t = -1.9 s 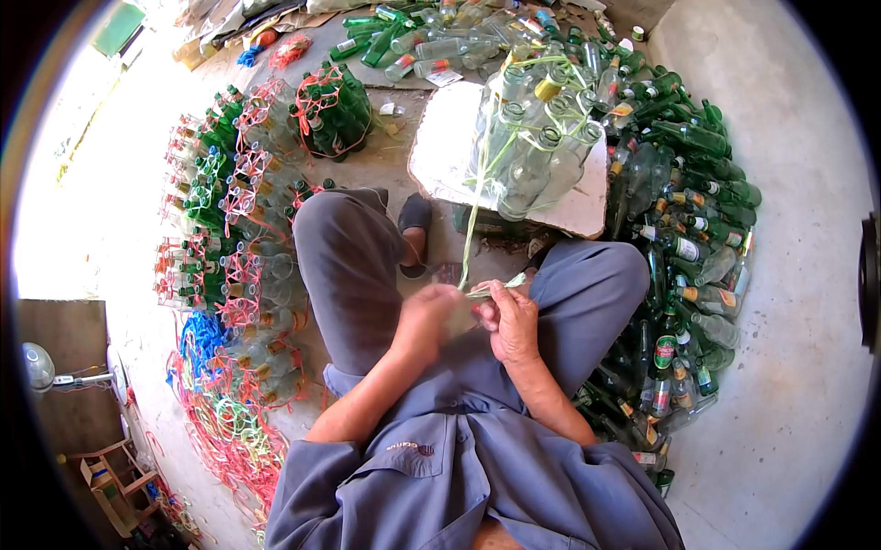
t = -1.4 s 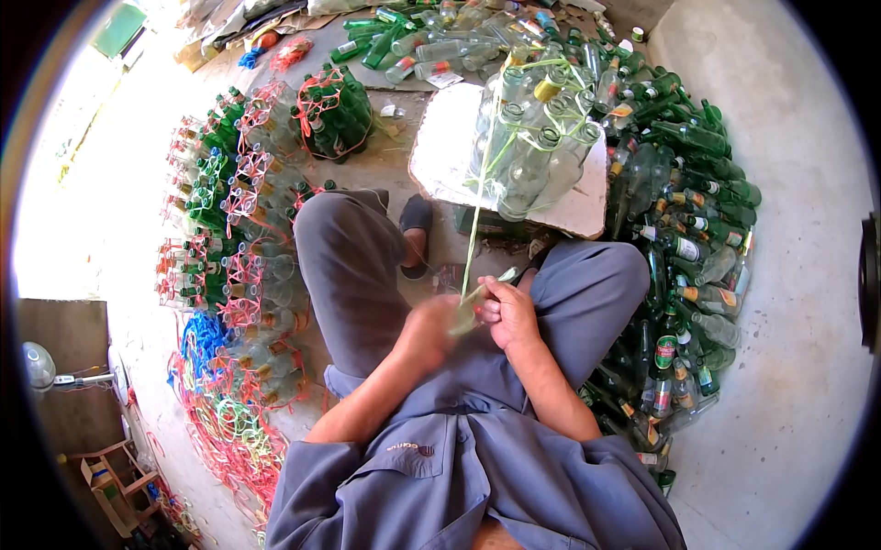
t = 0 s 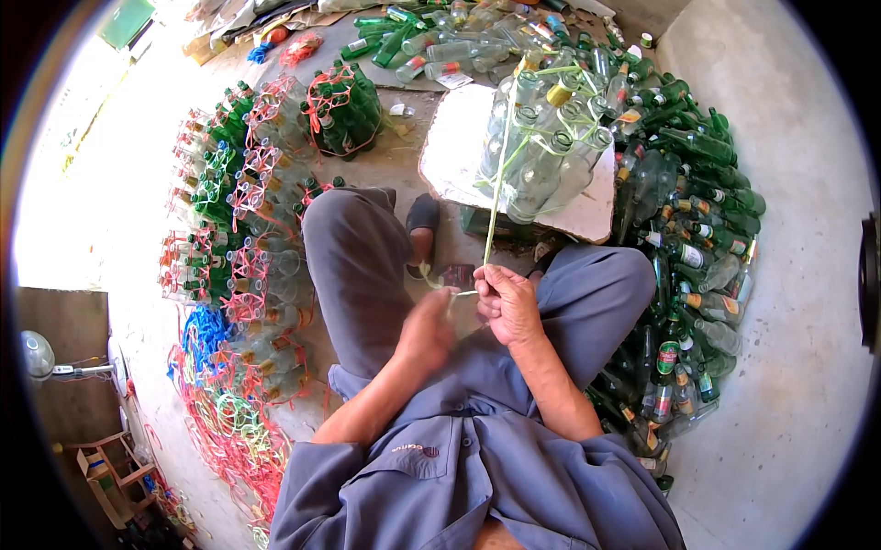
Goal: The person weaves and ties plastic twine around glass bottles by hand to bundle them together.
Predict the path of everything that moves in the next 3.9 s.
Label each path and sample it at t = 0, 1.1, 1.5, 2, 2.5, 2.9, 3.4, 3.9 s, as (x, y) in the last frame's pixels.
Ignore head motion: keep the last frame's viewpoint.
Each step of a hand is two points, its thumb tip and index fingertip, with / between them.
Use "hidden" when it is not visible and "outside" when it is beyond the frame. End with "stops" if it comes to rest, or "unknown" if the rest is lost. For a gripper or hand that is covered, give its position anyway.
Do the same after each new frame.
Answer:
long light green plastic twine: (487, 261) (448, 278) (447, 281) (452, 286) (451, 286) (494, 277) (505, 271) (483, 236)
short scrap of light green twine: hidden hidden hidden hidden hidden (406, 260) (401, 267) (498, 395)
left hand: (441, 292)/(452, 293) (435, 286)/(446, 288) (430, 283)/(438, 289) (433, 281)/(439, 288) (434, 281)/(442, 289) (403, 258)/(411, 267) (393, 280)/(407, 299) (490, 439)/(494, 446)
right hand: (490, 269)/(479, 274) (486, 314)/(483, 323) (517, 316)/(511, 328) (521, 313)/(525, 323) (513, 315)/(515, 326) (570, 313)/(567, 322) (531, 304)/(524, 305) (498, 313)/(509, 287)

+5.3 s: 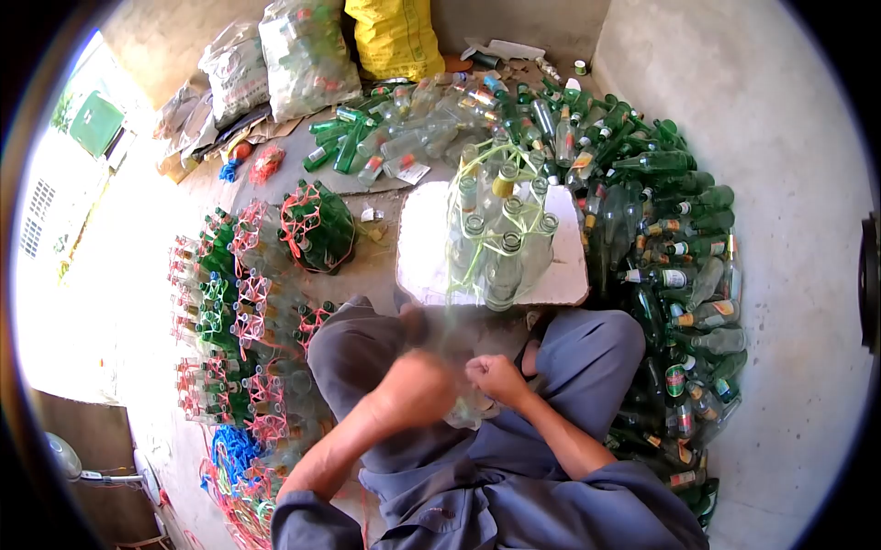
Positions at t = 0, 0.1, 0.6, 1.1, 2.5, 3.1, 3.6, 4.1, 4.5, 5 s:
long light green plastic twine: (452, 319) (450, 292) (451, 215) (432, 192) (504, 159) (493, 147) (492, 145) (490, 152) (490, 165) (463, 145)
left hand: (450, 392)/(447, 386) (437, 315)/(438, 292) (449, 229)/(449, 218) (421, 201)/(419, 207) (488, 171)/(481, 162) (484, 154)/(470, 161) (480, 144)/(472, 149) (479, 148)/(468, 158) (479, 173)/(469, 181) (446, 139)/(439, 147)
right hand: (469, 372)/(467, 372) (471, 374)/(470, 371) (484, 361)/(481, 354) (486, 346)/(481, 337) (420, 252)/(424, 253) (505, 179)/(529, 145) (502, 175)/(527, 152) stops

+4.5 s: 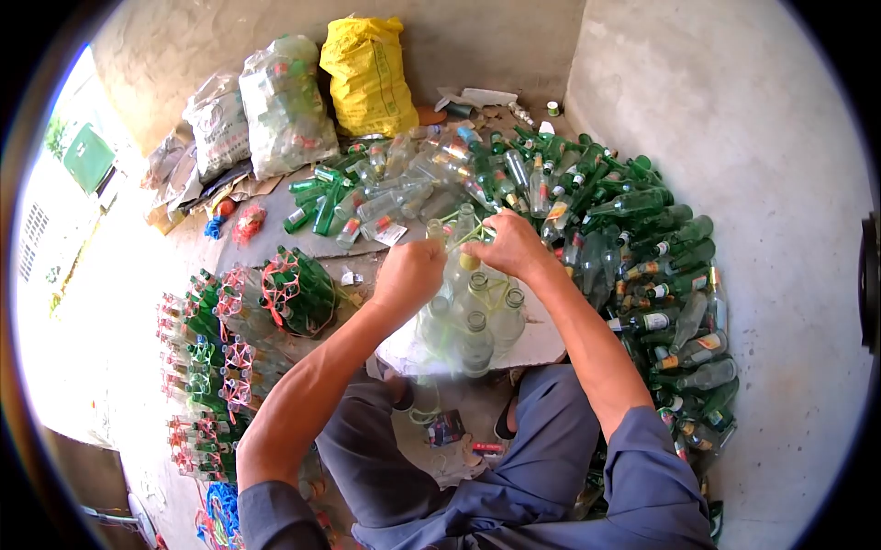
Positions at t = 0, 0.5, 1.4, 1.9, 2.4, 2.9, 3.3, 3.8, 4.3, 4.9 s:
long light green plastic twine: (452, 245) (426, 222) (453, 231) (445, 230) (436, 229) (456, 225) (454, 231) (452, 240) (442, 235) (414, 237)
left hand: (441, 255)/(432, 263) (408, 218)/(402, 225) (443, 245)/(423, 240) (436, 244)/(424, 246) (426, 239)/(420, 249) (428, 230)/(424, 242) (427, 232)/(423, 236) (421, 233)/(416, 232) (403, 234)/(393, 231) (399, 240)/(391, 236)
right hand: (469, 249)/(489, 223) (469, 249)/(489, 224) (460, 248)/(462, 240) (457, 242)/(452, 239) (445, 227)/(452, 224) (481, 225)/(481, 217) (485, 245)/(483, 229) (469, 273)/(469, 267) (467, 279)/(466, 269) (478, 263)/(449, 211)

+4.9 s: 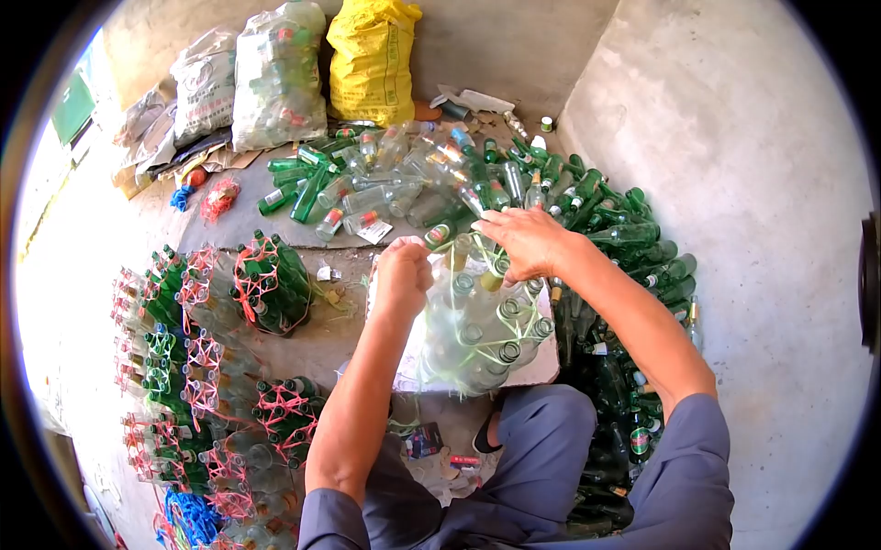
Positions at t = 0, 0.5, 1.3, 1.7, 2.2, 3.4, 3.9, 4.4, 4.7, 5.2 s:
long light green plastic twine: (443, 249) (441, 247) (507, 264) (464, 263) (443, 274) (454, 270) (467, 267) (479, 263) (482, 266) (481, 276)
left hand: (425, 250)/(418, 245) (415, 246)/(402, 245) (494, 271)/(500, 263) (448, 289)/(445, 288) (431, 292)/(425, 290) (444, 283)/(435, 285) (453, 276)/(448, 282) (460, 271)/(460, 279) (459, 272)/(458, 281) (441, 278)/(436, 275)
right hand: (512, 287)/(483, 227) (509, 278)/(484, 235) (509, 283)/(491, 246) (504, 281)/(483, 237) (503, 283)/(483, 238) (465, 264)/(471, 270) (495, 268)/(491, 268) (518, 253)/(518, 249) (518, 268)/(522, 261) (527, 294)/(518, 276)

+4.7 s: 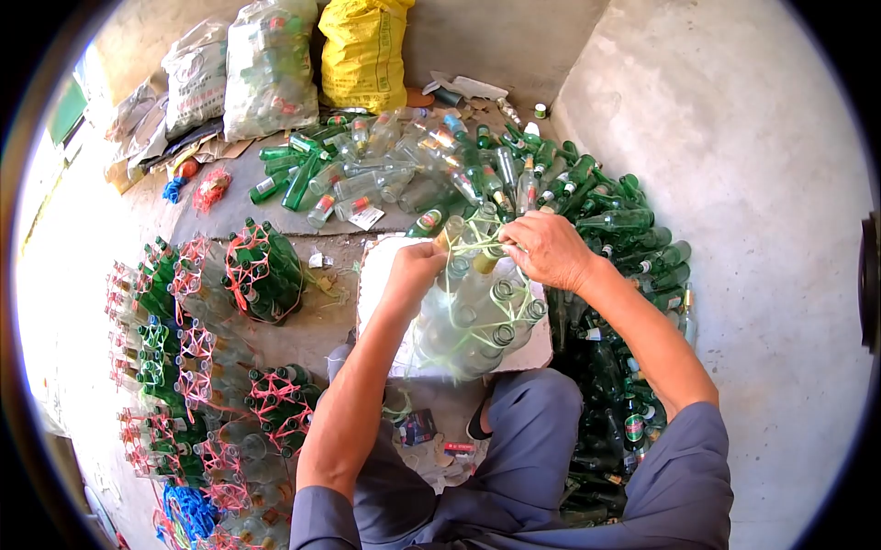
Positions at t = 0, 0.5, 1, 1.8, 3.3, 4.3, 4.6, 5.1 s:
long light green plastic twine: (472, 247) (472, 258) (462, 263) (431, 270) (476, 242) (495, 300) (490, 305) (481, 301)
left hand: (450, 254)/(449, 263) (431, 260)/(427, 257) (419, 275)/(413, 271) (411, 270)/(399, 264) (465, 227)/(465, 219) (509, 345)/(522, 336) (486, 351)/(498, 344) (479, 335)/(478, 338)
right hand: (509, 249)/(513, 242) (518, 275)/(509, 257) (516, 276)/(506, 267) (447, 242)/(482, 196) (451, 242)/(479, 201) stops

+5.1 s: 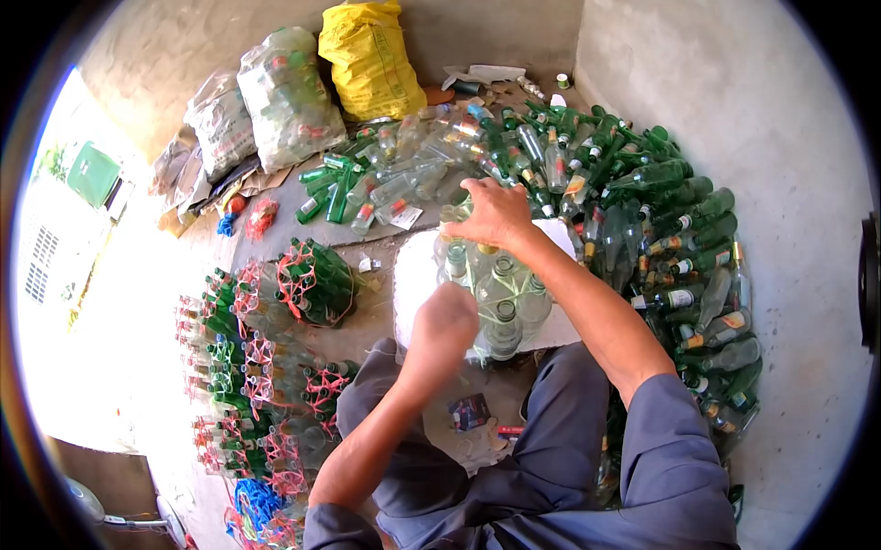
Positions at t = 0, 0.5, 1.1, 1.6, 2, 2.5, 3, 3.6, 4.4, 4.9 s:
long light green plastic twine: (465, 279) (456, 295) (445, 302) (450, 290) (456, 286) (458, 294) (461, 295) (459, 282) (484, 266) (477, 280)
left hand: (466, 311)/(467, 314) (447, 333)/(445, 325) (432, 329)/(426, 322) (442, 299)/(438, 295) (448, 297)/(436, 294) (457, 297)/(434, 295) (459, 298)/(440, 302) (460, 286)/(452, 294) (459, 283)/(457, 288) (446, 291)/(436, 285)
right hand: (450, 233)/(471, 185) (451, 238)/(470, 184) (472, 263)/(465, 202) (465, 277)/(464, 200) (472, 258)/(475, 208) (450, 277)/(470, 280) (448, 280)/(463, 278) (464, 274)/(461, 270) (517, 259)/(514, 249) (526, 292)/(506, 274)

